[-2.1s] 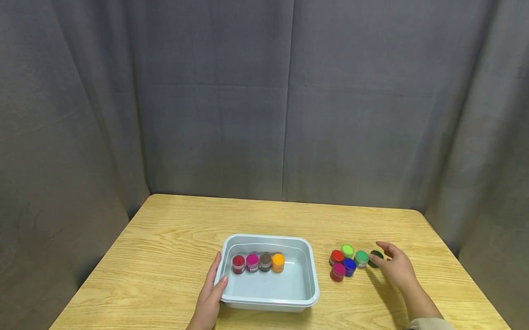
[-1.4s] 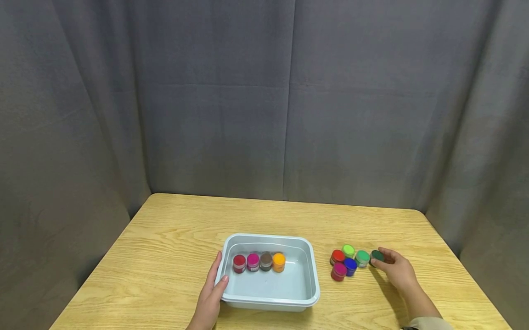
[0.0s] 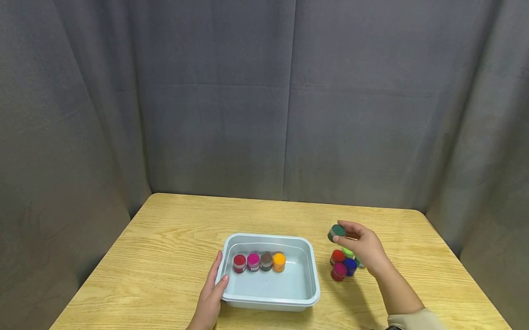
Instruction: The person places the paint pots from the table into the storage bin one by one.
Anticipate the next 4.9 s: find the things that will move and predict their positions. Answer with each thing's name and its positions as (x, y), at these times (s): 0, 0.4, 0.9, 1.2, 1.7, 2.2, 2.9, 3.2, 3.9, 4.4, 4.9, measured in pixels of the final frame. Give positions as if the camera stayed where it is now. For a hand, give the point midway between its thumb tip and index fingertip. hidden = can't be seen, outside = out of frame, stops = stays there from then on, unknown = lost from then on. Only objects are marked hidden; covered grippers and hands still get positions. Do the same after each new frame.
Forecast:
dark green paint pot: (336, 234) (304, 237) (273, 249) (259, 257) (244, 267) (241, 272) stops
right hand: (332, 226) (301, 230) (271, 242) (258, 251) (244, 262) (241, 267) (239, 268) (240, 267) (247, 261) (269, 246) (306, 233)

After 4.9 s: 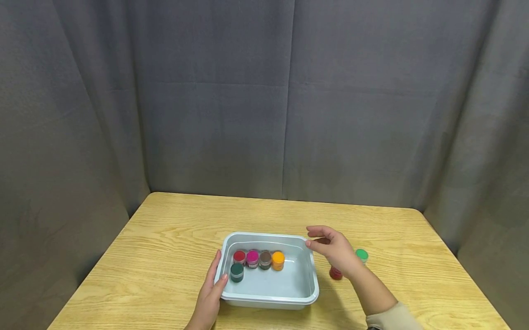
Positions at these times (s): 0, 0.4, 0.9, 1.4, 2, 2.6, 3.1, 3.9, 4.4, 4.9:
medium green paint pot: (361, 257) (361, 257) (361, 257) (361, 257) (361, 257) (362, 247) (346, 239) (303, 243) (277, 253) (261, 263)
right hand: (305, 232) (330, 229) (350, 234) (356, 242) (355, 248) (355, 238) (339, 230) (299, 236) (274, 246) (259, 257)

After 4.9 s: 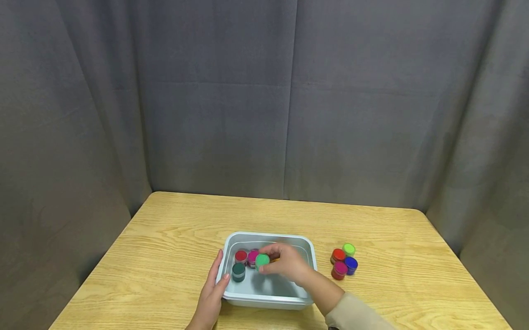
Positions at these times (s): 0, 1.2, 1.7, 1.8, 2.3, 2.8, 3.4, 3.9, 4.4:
medium green paint pot: (263, 263) (252, 270) stops
right hand: (261, 257) (252, 264) (253, 262) (254, 259) (271, 247) (302, 237) (340, 240) (348, 252) (346, 257)

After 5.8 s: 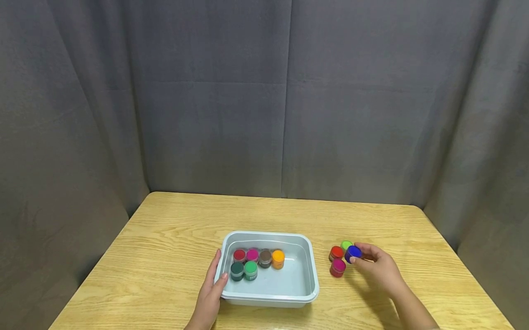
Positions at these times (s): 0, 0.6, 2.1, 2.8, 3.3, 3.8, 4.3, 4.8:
blue paint pot: (353, 254) (336, 245) (268, 260) (265, 267) (265, 272) stops
right hand: (347, 246) (331, 237) (267, 254) (263, 262) (264, 263) (268, 255) (294, 239) (323, 239)

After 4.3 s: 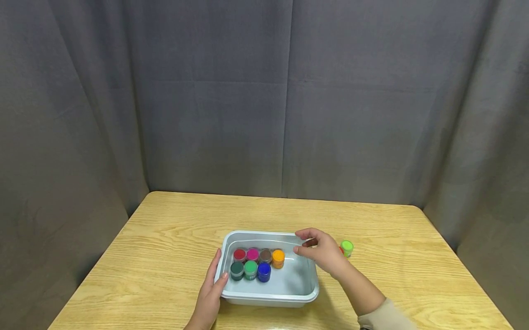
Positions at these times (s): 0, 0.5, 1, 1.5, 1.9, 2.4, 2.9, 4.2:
magenta paint pot: (338, 268) (338, 268) (338, 268) (338, 267) (338, 267) (339, 264) (336, 253) (287, 252)
right hand: (294, 238) (324, 239) (333, 251) (334, 258) (334, 259) (334, 256) (332, 244) (283, 245)

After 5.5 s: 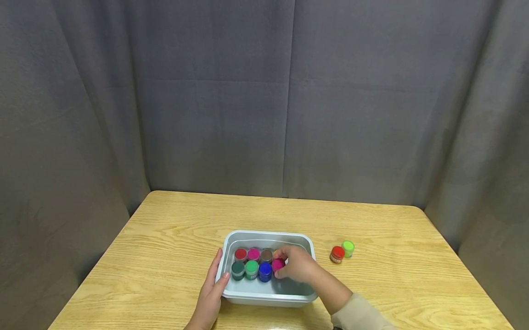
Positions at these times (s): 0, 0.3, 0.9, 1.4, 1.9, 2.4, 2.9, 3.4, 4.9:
bright red paint pot: (337, 254) (337, 254) (337, 254) (337, 254) (337, 254) (337, 254) (337, 254) (336, 254) (290, 246)
right hand: (276, 263) (277, 263) (276, 254) (306, 236) (335, 240) (335, 244) (334, 245) (332, 247) (287, 239)

